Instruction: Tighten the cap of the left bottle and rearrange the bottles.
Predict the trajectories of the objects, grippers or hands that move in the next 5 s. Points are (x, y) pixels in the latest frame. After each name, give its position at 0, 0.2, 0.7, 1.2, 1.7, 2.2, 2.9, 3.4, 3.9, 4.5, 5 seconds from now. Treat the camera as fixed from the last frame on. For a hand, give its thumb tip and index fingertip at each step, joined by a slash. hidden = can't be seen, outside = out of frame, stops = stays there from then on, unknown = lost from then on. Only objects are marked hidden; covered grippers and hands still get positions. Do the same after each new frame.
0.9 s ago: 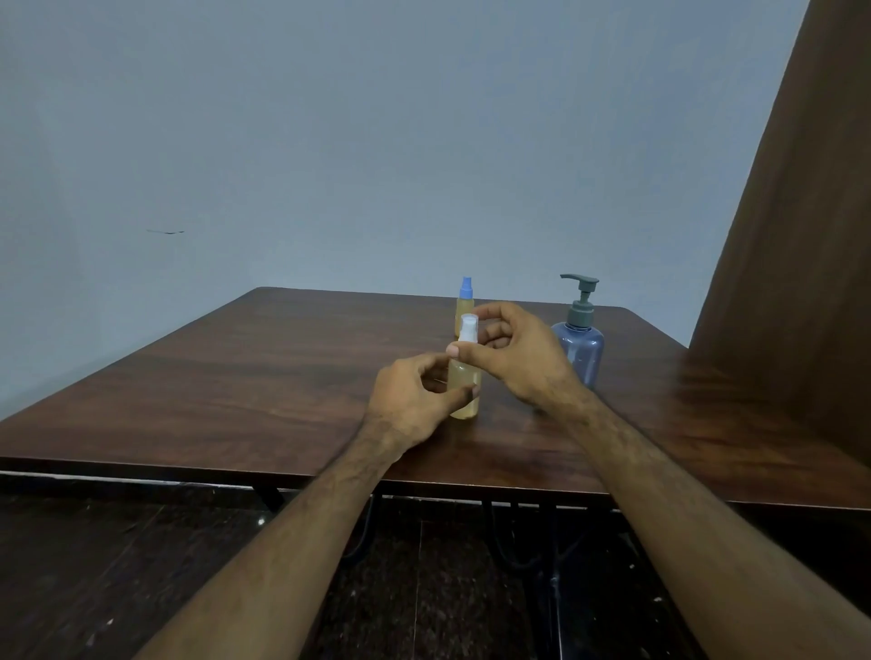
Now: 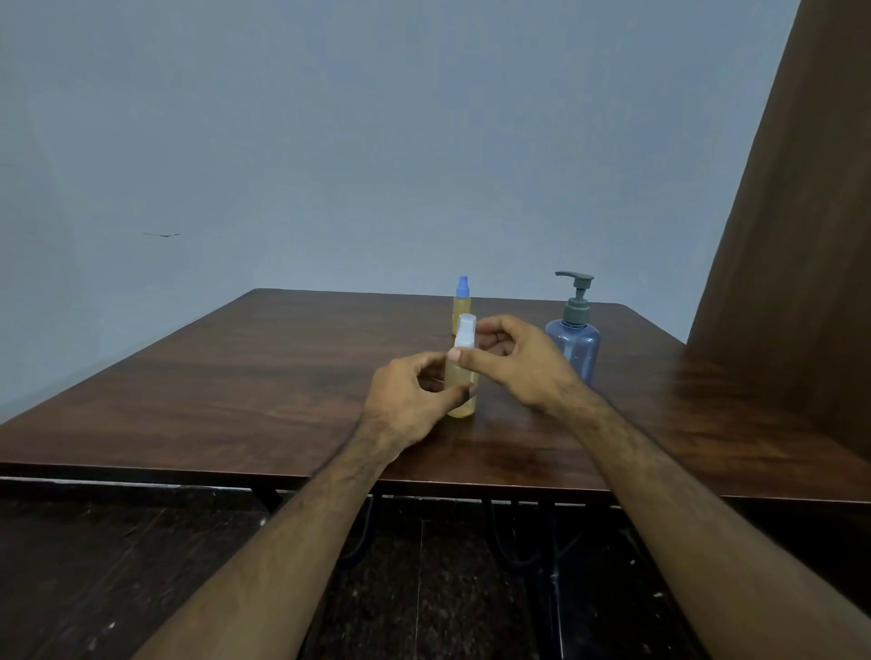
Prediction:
small yellow spray bottle with white cap: (463, 372) (462, 371) (462, 370) (462, 372) (464, 372) (464, 372) (465, 372) (465, 370) (457, 367) (439, 346) (421, 315)
translucent blue pump bottle: (574, 340) (574, 340) (574, 340) (574, 340) (574, 340) (574, 340) (574, 340) (574, 340) (567, 343) (553, 325) (525, 294)
left hand: (476, 386)/(461, 360) (476, 387)/(461, 361) (477, 387)/(462, 362) (477, 387)/(463, 358) (476, 386)/(463, 356) (471, 383)/(465, 354) (471, 384)/(462, 354) (484, 389)/(450, 362) (477, 382)/(440, 349) (445, 359)/(427, 337) (424, 323)/(413, 307)
right hand: (451, 350)/(467, 333) (458, 350)/(468, 344) (452, 348)/(459, 343) (443, 346)/(468, 340) (456, 343)/(458, 340) (456, 344)/(463, 349) (452, 342)/(462, 348) (558, 362)/(618, 329) (535, 375)/(581, 336) (527, 359)/(565, 330) (509, 327)/(538, 306)

